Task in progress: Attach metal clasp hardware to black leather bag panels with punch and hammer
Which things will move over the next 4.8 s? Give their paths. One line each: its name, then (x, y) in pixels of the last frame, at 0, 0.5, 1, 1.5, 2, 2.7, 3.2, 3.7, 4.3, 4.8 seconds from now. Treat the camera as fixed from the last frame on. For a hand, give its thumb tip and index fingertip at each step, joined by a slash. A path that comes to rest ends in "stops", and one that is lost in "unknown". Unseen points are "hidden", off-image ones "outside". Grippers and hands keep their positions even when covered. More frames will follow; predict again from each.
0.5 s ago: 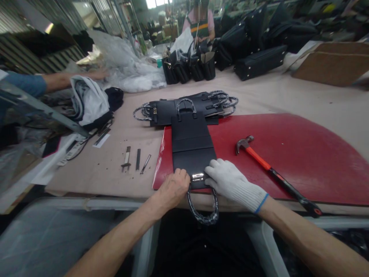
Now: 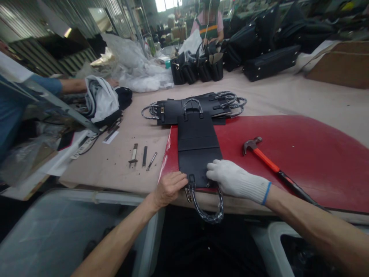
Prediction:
flat dark metal punch: (145, 156) (145, 156) (145, 156) (145, 156) (145, 156) (145, 153) (149, 153) (163, 164) (190, 170) (189, 172)
left hand: (179, 182)/(189, 182) (180, 184)/(190, 183) (182, 183)/(191, 182) (172, 171)/(180, 167) (140, 157)/(137, 157) (147, 159)/(144, 159) (156, 155)/(152, 157) (170, 166)/(167, 164) (194, 172)/(195, 169) (194, 174)/(195, 171)
right hand: (216, 177)/(213, 181) (224, 181)/(215, 188) (225, 186)/(215, 180) (213, 179)/(210, 164) (213, 179)/(210, 165) (213, 183)/(209, 166) stops

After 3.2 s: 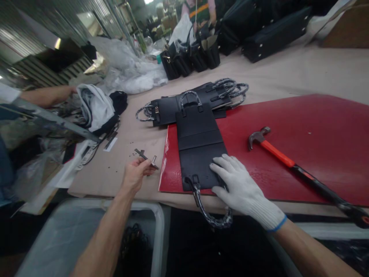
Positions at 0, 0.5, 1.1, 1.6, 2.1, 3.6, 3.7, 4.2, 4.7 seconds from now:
claw hammer with orange and black handle: (296, 168) (296, 168) (296, 168) (296, 168) (296, 168) (307, 177) (303, 173) (282, 184) (331, 187)
flat dark metal punch: (146, 159) (162, 169) (191, 173) (191, 175) (191, 174) (199, 169) (200, 169) (203, 172) (203, 169)
left hand: (152, 161)/(150, 163) (169, 171)/(167, 168) (194, 176)/(196, 172) (195, 177)/(197, 174) (195, 177)/(198, 174) (202, 177)/(205, 173) stops
right hand: (218, 185)/(211, 167) (218, 185)/(211, 167) (218, 185)/(211, 167) (218, 185)/(211, 167) (218, 185)/(211, 167) (289, 161)/(287, 161) (285, 159)/(282, 162) (267, 176)/(271, 186) (252, 189)/(262, 192)

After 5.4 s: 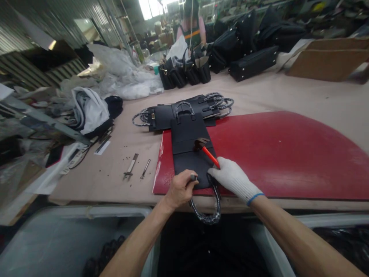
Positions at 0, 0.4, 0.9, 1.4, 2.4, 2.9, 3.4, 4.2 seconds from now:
claw hammer with orange and black handle: (225, 171) (225, 172) (224, 173) (225, 173) (237, 171) (258, 177) (298, 169) (224, 171)
flat dark metal punch: (194, 178) (191, 179) (190, 174) (191, 174) (196, 172) (199, 173) (199, 171) (202, 174)
left hand: (195, 180)/(198, 179) (192, 179)/(195, 177) (195, 176)/(197, 175) (195, 176)/(198, 174) (197, 176)/(200, 174) (199, 177)/(202, 175) (200, 177)/(203, 176) (202, 179)/(204, 179)
right hand: (211, 169)/(215, 170) (212, 169)/(216, 171) (211, 170)/(216, 171) (212, 169)/(217, 171) (227, 162)/(227, 169) (247, 171)/(255, 181) (259, 173)/(256, 174) (211, 169)/(215, 168)

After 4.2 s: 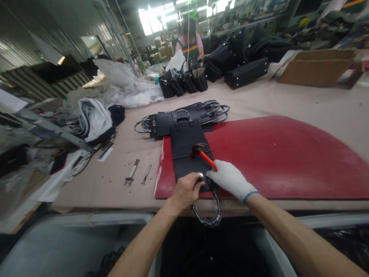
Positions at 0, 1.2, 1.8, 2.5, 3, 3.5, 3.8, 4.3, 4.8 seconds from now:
claw hammer with orange and black handle: (222, 174) (220, 173) (222, 174) (222, 175) (222, 176) (222, 176) (222, 176) (244, 162) (239, 193)
flat dark metal punch: (201, 177) (154, 162) stops
thin round silver hole punch: (146, 174) hidden (139, 179) (189, 170) (190, 171) (192, 174) (194, 175) (197, 175) (198, 176)
left hand: (202, 183)/(203, 182) (151, 165)/(148, 167) (141, 174)/(139, 176) (194, 170)/(191, 171) (196, 171)/(192, 172) (196, 175)/(196, 175) (197, 177)/(199, 177) (199, 178)/(203, 181) (199, 178)/(203, 180)
right hand: (209, 172)/(213, 172) (209, 170)/(214, 172) (208, 172)/(214, 172) (208, 171)/(214, 173) (209, 172)/(214, 173) (209, 172)/(214, 173) (209, 171)/(214, 172) (226, 163)/(234, 172) (232, 186)/(240, 193)

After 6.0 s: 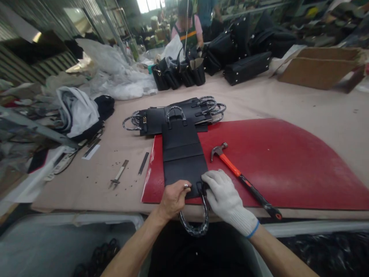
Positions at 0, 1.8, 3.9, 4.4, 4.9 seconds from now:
black leather bag panel with handles: (184, 157) (181, 166) hidden hidden hidden
thin round silver hole punch: (187, 187) (131, 171) stops
left hand: (186, 187)/(191, 187) (153, 206)/(158, 199) unknown
right hand: (212, 188)/(203, 177) (202, 191)/(196, 189) outside/(102, 273) (130, 240)/(138, 218) (204, 173)/(202, 163)

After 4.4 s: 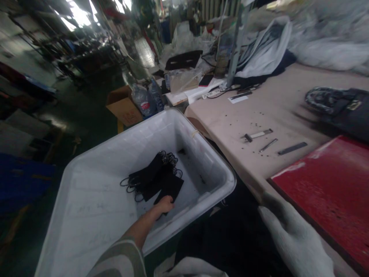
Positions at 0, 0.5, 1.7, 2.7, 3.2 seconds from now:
black leather bag panel with handles: (359, 115) (359, 115) outside outside outside
right hand: (262, 206)/(264, 195) outside outside outside unknown

